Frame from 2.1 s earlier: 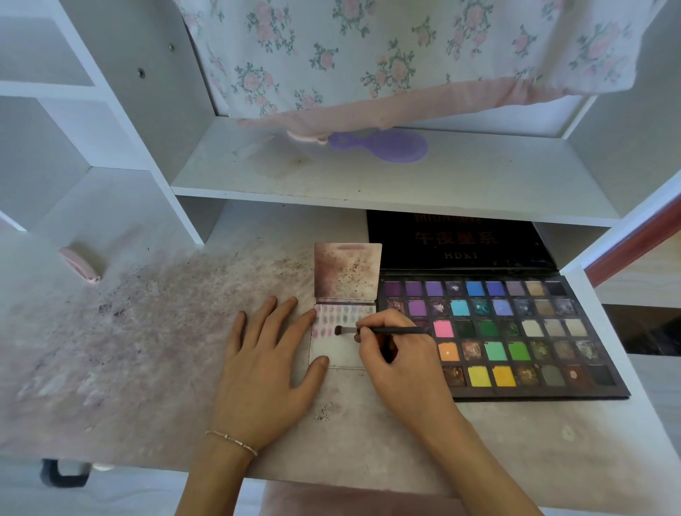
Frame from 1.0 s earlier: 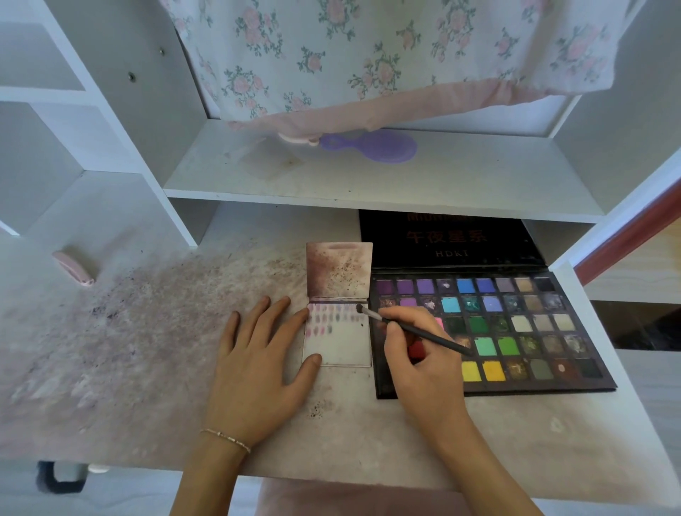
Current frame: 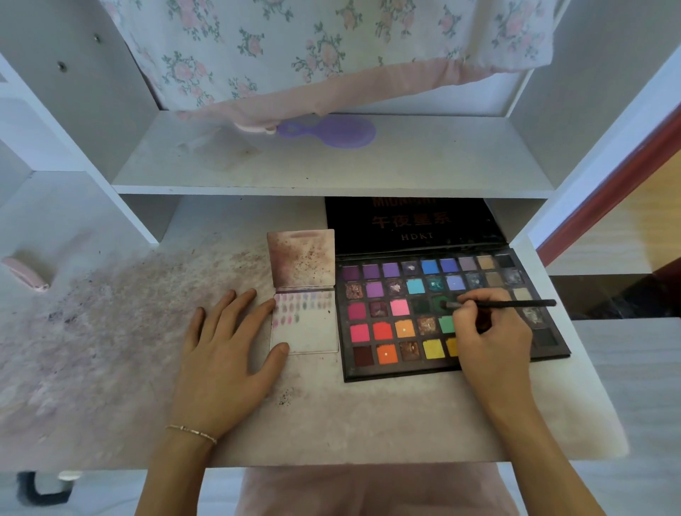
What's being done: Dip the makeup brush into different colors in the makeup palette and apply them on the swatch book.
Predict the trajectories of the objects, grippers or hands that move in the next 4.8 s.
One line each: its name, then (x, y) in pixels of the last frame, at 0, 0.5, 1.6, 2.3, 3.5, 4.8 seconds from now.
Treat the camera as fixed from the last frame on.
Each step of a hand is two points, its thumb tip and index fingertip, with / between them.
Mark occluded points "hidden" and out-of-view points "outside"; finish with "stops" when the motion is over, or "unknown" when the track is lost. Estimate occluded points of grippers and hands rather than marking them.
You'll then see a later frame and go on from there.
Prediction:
black-handled makeup brush: (495, 304) (494, 303) (348, 312) (343, 313) (354, 307) (516, 322)
right hand: (462, 300)/(456, 298) (461, 301)/(455, 299) (323, 313)/(318, 309) (322, 313)/(315, 310) (331, 306)/(320, 297) (484, 308)/(482, 303)

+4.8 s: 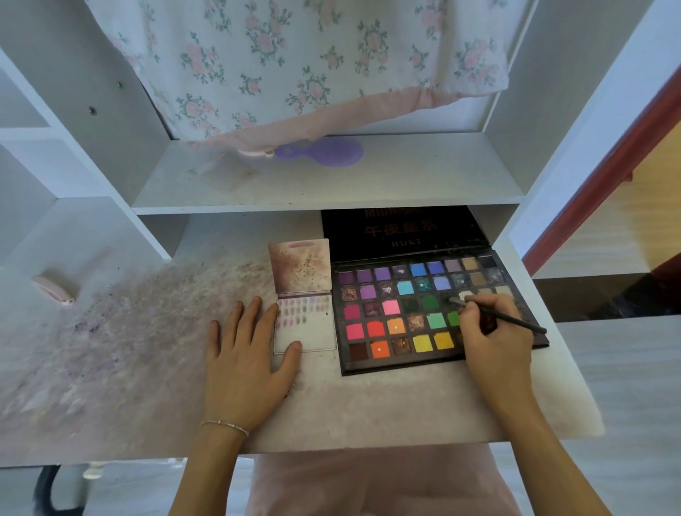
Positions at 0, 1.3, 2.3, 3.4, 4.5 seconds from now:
black-handled makeup brush: (494, 314) (411, 314) (347, 309) (346, 308) (500, 312)
right hand: (465, 303)/(463, 298) (379, 311)/(379, 311) (329, 310)/(327, 310) (328, 309)/(325, 310) (468, 296)/(469, 289)

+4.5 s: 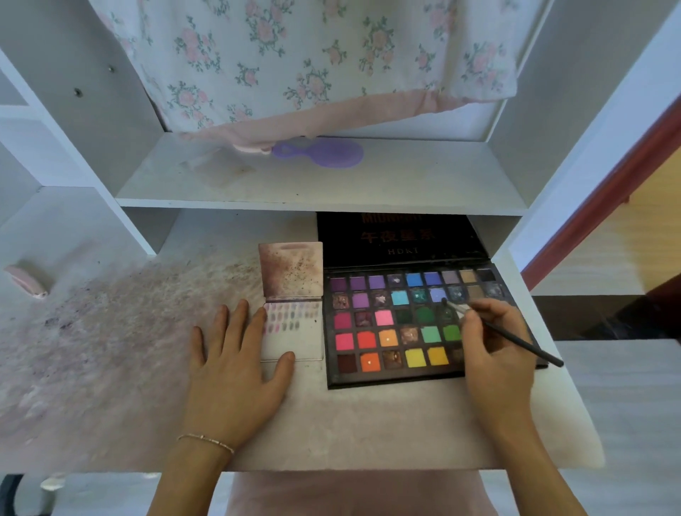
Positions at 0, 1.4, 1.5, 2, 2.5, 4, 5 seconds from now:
black-handled makeup brush: (498, 330) (503, 330) (482, 330) (346, 319) (341, 320) (388, 321) (528, 315)
right hand: (464, 311)/(466, 303) (466, 316)/(466, 314) (444, 318)/(447, 315) (322, 319)/(320, 320) (319, 321)/(317, 322) (361, 309)/(352, 301) (502, 307)/(492, 309)

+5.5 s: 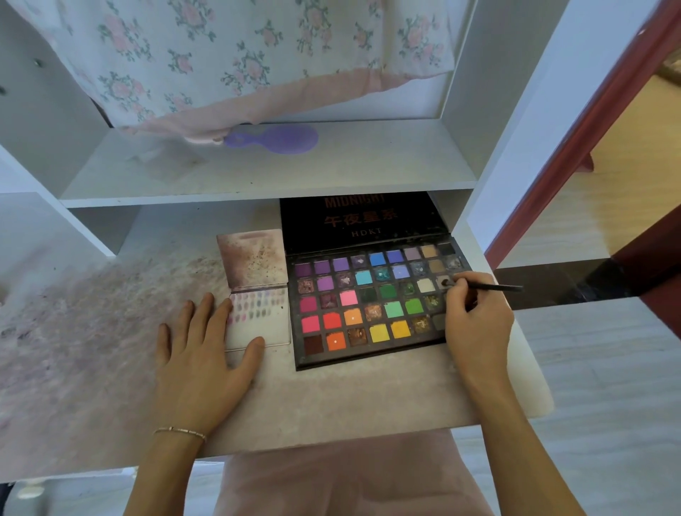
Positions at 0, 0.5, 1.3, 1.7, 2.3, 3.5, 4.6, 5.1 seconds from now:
black-handled makeup brush: (481, 285) (437, 298) (309, 300) (308, 299) (307, 299) (400, 296) (496, 293) (433, 304)
right hand: (459, 279)/(447, 280) (400, 292)/(390, 289) (285, 300)/(284, 303) (285, 300)/(284, 304) (284, 300)/(282, 304) (370, 286)/(361, 282) (479, 283)/(465, 280) (405, 296)/(397, 287)

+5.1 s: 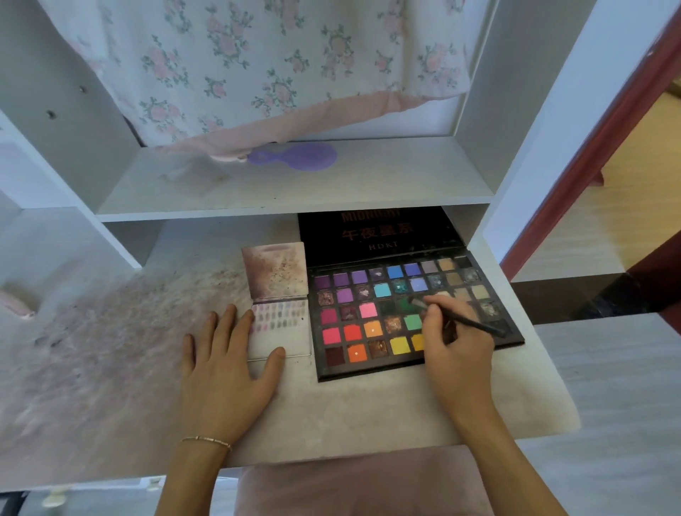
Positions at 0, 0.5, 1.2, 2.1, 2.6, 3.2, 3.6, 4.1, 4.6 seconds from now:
black-handled makeup brush: (456, 317) (340, 315) (338, 314) (338, 314) (337, 313) (379, 321) (385, 337) (386, 324) (365, 326)
right hand: (428, 308)/(420, 299) (317, 314)/(314, 314) (317, 315)/(314, 316) (318, 314)/(313, 315) (317, 315)/(313, 315) (354, 317)/(346, 314) (362, 340)/(351, 342) (355, 317)/(347, 318) (338, 327)/(332, 327)

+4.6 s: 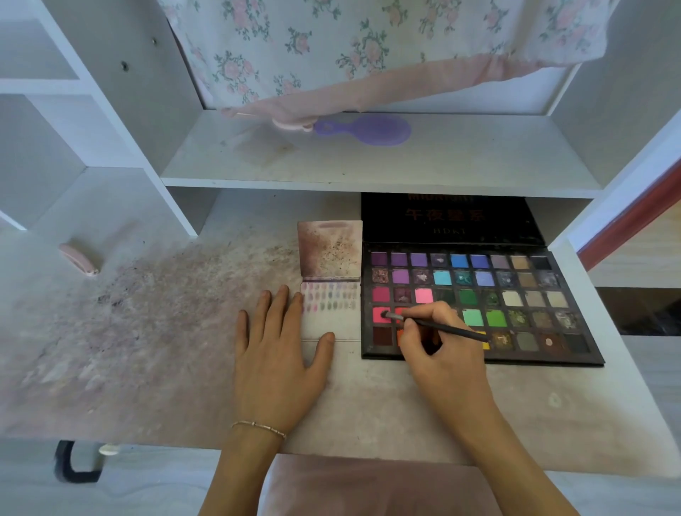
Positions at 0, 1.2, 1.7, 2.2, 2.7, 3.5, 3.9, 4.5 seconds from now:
black-handled makeup brush: (433, 326) (364, 308) (346, 311) (345, 313) (350, 310) (462, 324) (453, 328) (459, 328)
left hand: (327, 332)/(297, 282) (297, 360)/(293, 327) (296, 359)/(296, 337) (295, 361)/(297, 337) (294, 360)/(295, 338) (298, 358)/(296, 334) (299, 359)/(289, 321) (302, 356)/(289, 314)
right hand: (399, 321)/(398, 323) (341, 307)/(336, 308) (324, 316)/(320, 316) (325, 316)/(319, 316) (328, 308)/(319, 310) (430, 310)/(422, 303) (421, 318)/(414, 321) (429, 321)/(420, 320)

